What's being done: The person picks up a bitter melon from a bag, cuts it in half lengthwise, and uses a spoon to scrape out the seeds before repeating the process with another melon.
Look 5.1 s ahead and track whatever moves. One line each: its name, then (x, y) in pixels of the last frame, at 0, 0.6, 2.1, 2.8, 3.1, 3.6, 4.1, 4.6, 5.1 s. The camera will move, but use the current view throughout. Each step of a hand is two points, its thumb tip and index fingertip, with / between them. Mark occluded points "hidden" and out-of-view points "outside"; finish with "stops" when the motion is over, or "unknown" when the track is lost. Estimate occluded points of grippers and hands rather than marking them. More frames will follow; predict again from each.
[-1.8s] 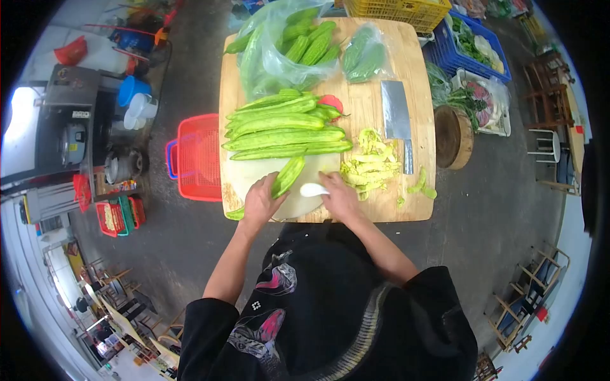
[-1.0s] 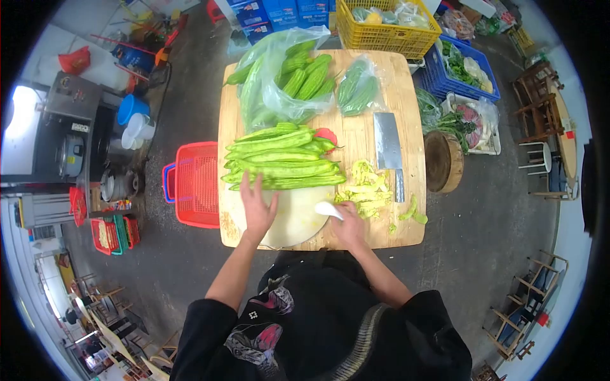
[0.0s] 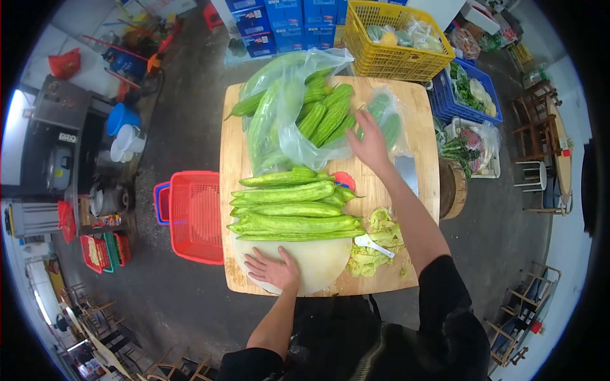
steel cleaver: (407, 173) (407, 173) (407, 173) (407, 183) (404, 177) (411, 181) (379, 196) (299, 263) (302, 268)
long green bitter melon: (331, 121) (333, 129) (291, 311) (285, 279) (287, 278) (275, 272) (279, 267) stops
right hand: (349, 129)/(358, 109) (347, 113)/(352, 105) (318, 308)/(319, 288) (409, 249)/(419, 238) (407, 237)/(417, 224) (424, 237)/(428, 227) (381, 284)/(382, 276) (334, 307)/(332, 295) (335, 305)/(331, 295)

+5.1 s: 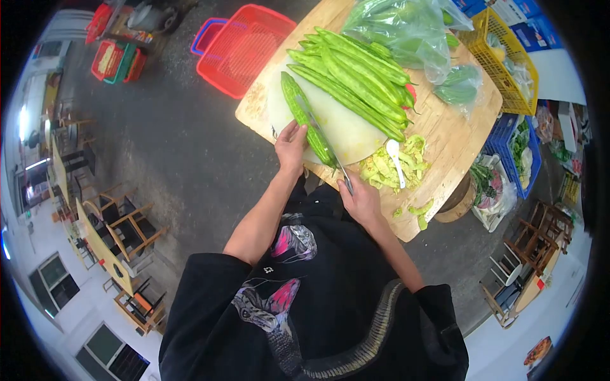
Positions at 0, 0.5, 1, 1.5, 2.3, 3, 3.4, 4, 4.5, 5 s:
long green bitter melon: (307, 121) (308, 121) (309, 119) (309, 115) (311, 120) (311, 122) (318, 126) (323, 133) (321, 132) (316, 124)
left hand: (304, 127)/(298, 122) (305, 127)/(301, 122) (306, 127)/(301, 123) (303, 122)/(300, 121) (289, 85)/(290, 83) (289, 92)/(292, 92) (316, 66)/(295, 39) (354, 100)/(344, 53) (352, 100)/(349, 55) (290, 90)/(279, 80)
right hand: (340, 183)/(343, 170) (339, 180)/(342, 167) (333, 172)/(337, 160) (330, 167)/(337, 156) (332, 169)/(339, 160) (334, 168)/(339, 153) (343, 175)/(346, 161) (341, 173)/(344, 159) stops

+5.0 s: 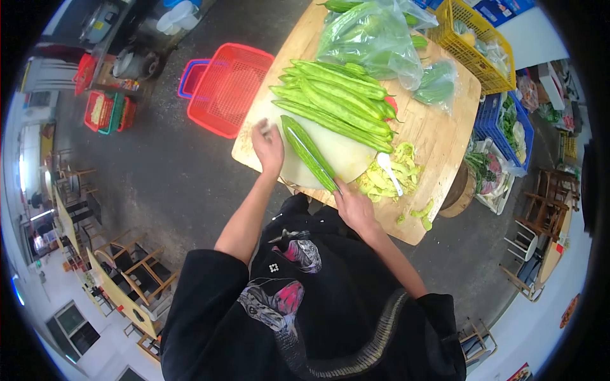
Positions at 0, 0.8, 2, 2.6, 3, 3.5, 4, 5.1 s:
steel cleaver: (312, 157) (308, 153) (305, 151) (304, 144) (314, 159) (328, 173) (321, 163) (323, 163)
left hand: (278, 126)/(267, 118) (289, 136)/(287, 135) (299, 93)/(277, 73) (318, 165)/(301, 156) (315, 160)/(303, 155) (317, 161)/(306, 158) (316, 156)/(305, 154) (297, 139)/(280, 133)
right hand: (335, 193)/(338, 177) (334, 190)/(334, 175) (322, 178)/(327, 169) (323, 175)/(329, 171) (337, 193)/(344, 190) (348, 207)/(354, 203) (344, 200)/(349, 196) (345, 198)/(349, 194)

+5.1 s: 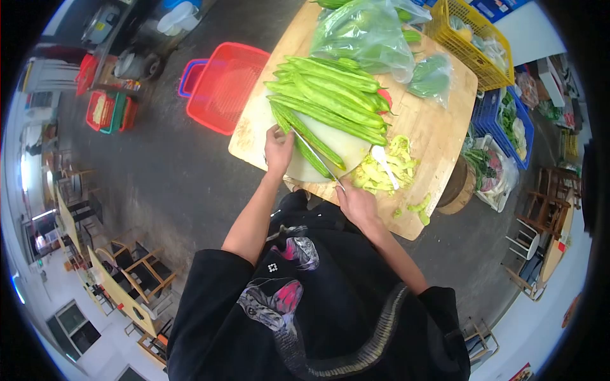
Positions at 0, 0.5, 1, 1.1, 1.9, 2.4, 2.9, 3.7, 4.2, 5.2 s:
white ceramic spoon: (382, 161) (382, 161) (382, 161) (382, 161) (382, 161) (382, 161) (382, 161) (382, 159) (387, 182) (272, 141)
steel cleaver: (315, 155) (318, 156) (303, 138) (302, 138) (328, 150) (431, 171) (426, 150) stops
long green bitter melon: (305, 143) (303, 146) (301, 146) (302, 147) (296, 150) (296, 152) (298, 147) (298, 149) (289, 147) (277, 138)
left hand: (291, 132)/(275, 127) (291, 135)/(282, 132) (292, 132)/(283, 133) (293, 132)/(285, 133) (293, 147)/(282, 144) (298, 159)/(290, 154) (299, 154)/(290, 152) (308, 170)/(304, 168) (275, 148)/(276, 125) (274, 150)/(283, 132)
right hand: (339, 189)/(343, 186) (341, 188)/(343, 181) (323, 169)/(328, 165) (322, 168)/(328, 165) (350, 189)/(352, 185) (421, 199)/(430, 191) (412, 185)/(426, 174) (389, 176)/(389, 165) (382, 199)/(391, 180) (284, 155)/(277, 142)

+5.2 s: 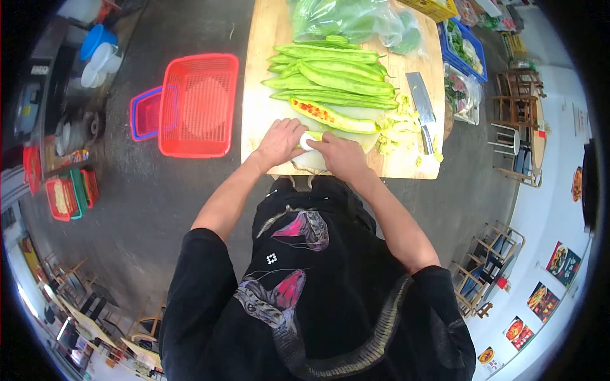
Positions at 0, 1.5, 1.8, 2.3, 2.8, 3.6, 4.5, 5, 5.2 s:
white ceramic spoon: (307, 142) (318, 138) (333, 139) (320, 139) (337, 137) (339, 134) (363, 136) (371, 134) (404, 136)
long green bitter melon: (313, 136) (321, 131) (318, 136) (327, 131) (327, 132) (332, 127) (333, 136) (339, 132) (338, 132)
left hand: (303, 150)/(306, 128) (308, 149)/(305, 142) (308, 148)/(305, 141) (309, 148)/(307, 141) (317, 148)/(316, 139) (324, 145)/(327, 135) (322, 149)/(325, 140) (327, 147)/(330, 136) (326, 152)/(330, 141)
right hand: (325, 151)/(311, 141) (331, 148)/(319, 137) (345, 147)/(336, 137) (331, 147)/(321, 138) (348, 145)/(340, 135) (351, 144)/(341, 132) (372, 147)/(365, 136) (384, 144)/(376, 135) (410, 148)/(405, 137)

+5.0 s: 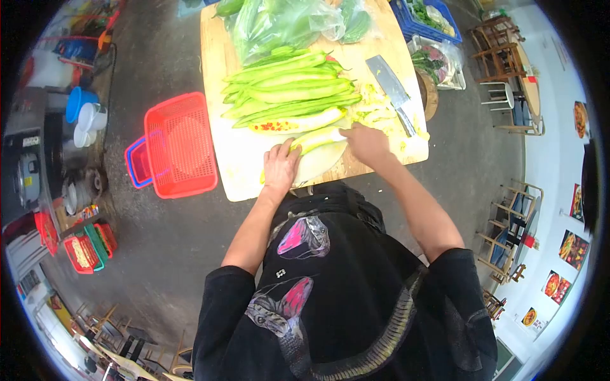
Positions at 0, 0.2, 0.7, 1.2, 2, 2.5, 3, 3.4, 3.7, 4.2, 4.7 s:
white ceramic spoon: (337, 135) (371, 128) (342, 134) (332, 136) (345, 132) (358, 129) (309, 145) (300, 148) (302, 149) (300, 149) (308, 148)
long green bitter melon: (306, 142) (305, 142) (307, 141) (307, 141) (303, 142) (303, 142) (298, 144) (291, 147) (294, 145) stops
left hand: (298, 159)/(298, 148) (298, 165)/(299, 153) (302, 157)/(301, 146) (302, 159)/(301, 147) (301, 160)/(298, 153) (302, 161)/(296, 154) (299, 158)/(285, 146) (299, 160)/(286, 145) (296, 165)/(293, 157) (290, 161)/(290, 154) (298, 163)/(298, 154)
right hand: (353, 141)/(344, 134) (381, 138)/(373, 128) (355, 141)/(347, 131) (350, 143)/(338, 133) (363, 140)/(349, 130) (371, 140)/(364, 128) (320, 148)/(312, 141) (312, 148)/(303, 145) (314, 148)/(305, 145) (312, 152)/(304, 145) (320, 152)/(312, 144)

